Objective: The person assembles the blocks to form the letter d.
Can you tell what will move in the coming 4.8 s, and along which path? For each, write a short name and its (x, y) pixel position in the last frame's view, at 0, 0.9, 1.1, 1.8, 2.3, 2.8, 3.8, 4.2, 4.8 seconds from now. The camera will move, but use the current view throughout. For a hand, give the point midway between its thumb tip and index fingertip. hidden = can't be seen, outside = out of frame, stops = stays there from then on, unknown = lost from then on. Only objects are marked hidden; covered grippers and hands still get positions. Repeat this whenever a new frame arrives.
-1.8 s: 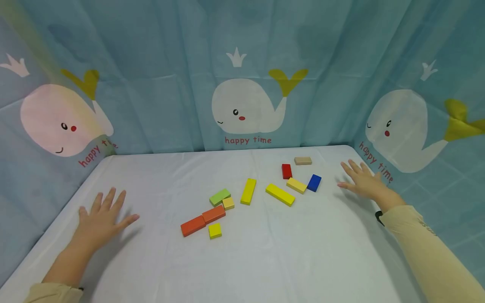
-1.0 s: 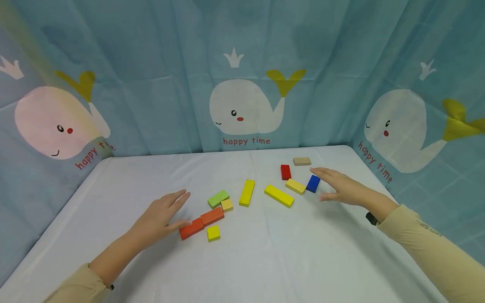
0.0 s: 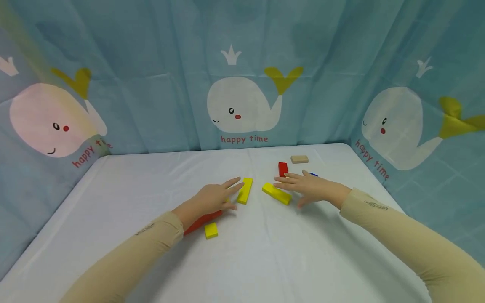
long yellow block: (277, 194) (276, 195) (276, 195) (277, 194) (272, 204) (266, 222) (261, 242) stops
right hand: (279, 198) (268, 200) (267, 200) (268, 198) (264, 209) (257, 230) (260, 257) (262, 262) (263, 263)

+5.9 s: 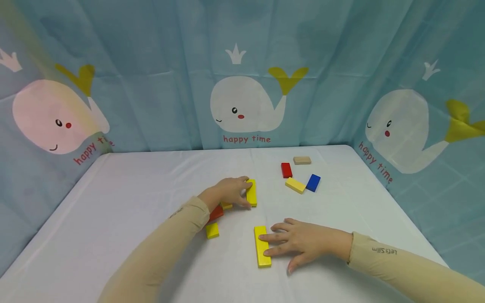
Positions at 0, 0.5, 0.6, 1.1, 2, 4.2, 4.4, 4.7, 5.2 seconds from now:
long yellow block: (252, 193) (257, 202) (257, 205) (259, 207) stops
blue block: (313, 183) (313, 183) (313, 183) (313, 183) (313, 183) (312, 184) (312, 184) (312, 184) (307, 173)
left hand: (245, 197) (251, 208) (250, 209) (252, 209) (252, 215) (257, 234) stops

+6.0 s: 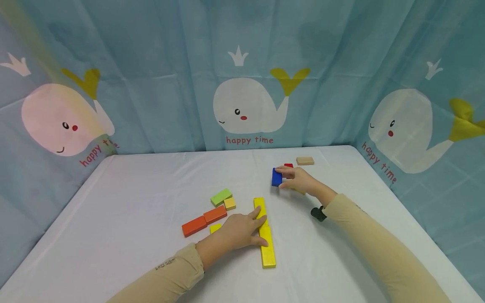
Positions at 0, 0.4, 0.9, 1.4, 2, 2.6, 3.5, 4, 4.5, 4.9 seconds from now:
blue block: (277, 177) (263, 184) (260, 188) stops
short pale yellow block: (299, 186) (299, 186) (299, 186) (299, 186) (299, 186) (299, 186) (295, 188) (293, 181) (267, 172) (258, 172)
right hand: (270, 177) (257, 186) (255, 186) (252, 189) (257, 182) (290, 176) (287, 189) (284, 180) (260, 169) (252, 170)

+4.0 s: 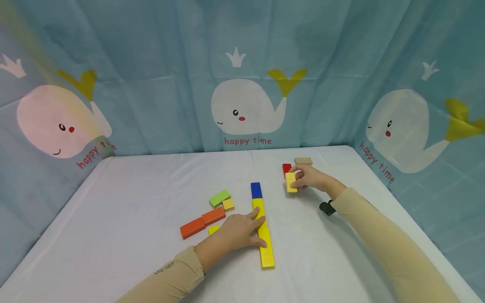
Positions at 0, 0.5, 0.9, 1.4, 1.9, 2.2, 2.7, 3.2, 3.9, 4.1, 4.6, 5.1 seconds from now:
short pale yellow block: (291, 182) (265, 173) (257, 173) (253, 176) stops
left hand: (260, 235) (260, 236) (260, 236) (260, 236) (261, 236) (260, 236) (260, 236) (260, 236) (260, 236) (260, 236) (250, 221) (244, 193)
right hand: (282, 180) (259, 169) (251, 171) (247, 175) (248, 173) (253, 173) (273, 166) (283, 164) (287, 168) (289, 172) (286, 194) (266, 232)

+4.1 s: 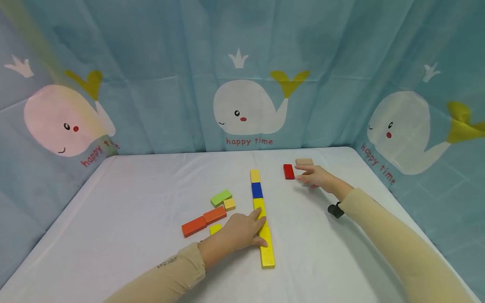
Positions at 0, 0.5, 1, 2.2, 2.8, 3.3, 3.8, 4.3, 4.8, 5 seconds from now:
dark red block: (289, 172) (289, 172) (289, 172) (289, 172) (289, 173) (280, 173) (250, 194) (238, 211) (237, 199) (241, 198)
left hand: (260, 235) (250, 221) (245, 193) (281, 181) (286, 180) (276, 179) (245, 202) (227, 218) (229, 207) (233, 206)
right hand: (290, 173) (286, 194) (267, 231) (254, 242) (254, 243) unknown

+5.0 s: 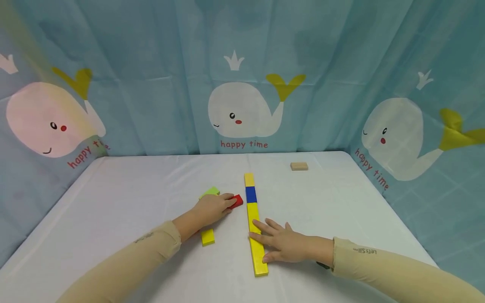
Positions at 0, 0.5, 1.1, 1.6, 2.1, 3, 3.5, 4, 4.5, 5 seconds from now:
plain wooden block: (299, 166) (299, 166) (299, 166) (299, 166) (299, 166) (302, 166) (294, 169) (285, 167) (276, 165) (259, 172)
left hand: (226, 210) (230, 210) (231, 209) (232, 205) (255, 185) (292, 176) (288, 177) unknown

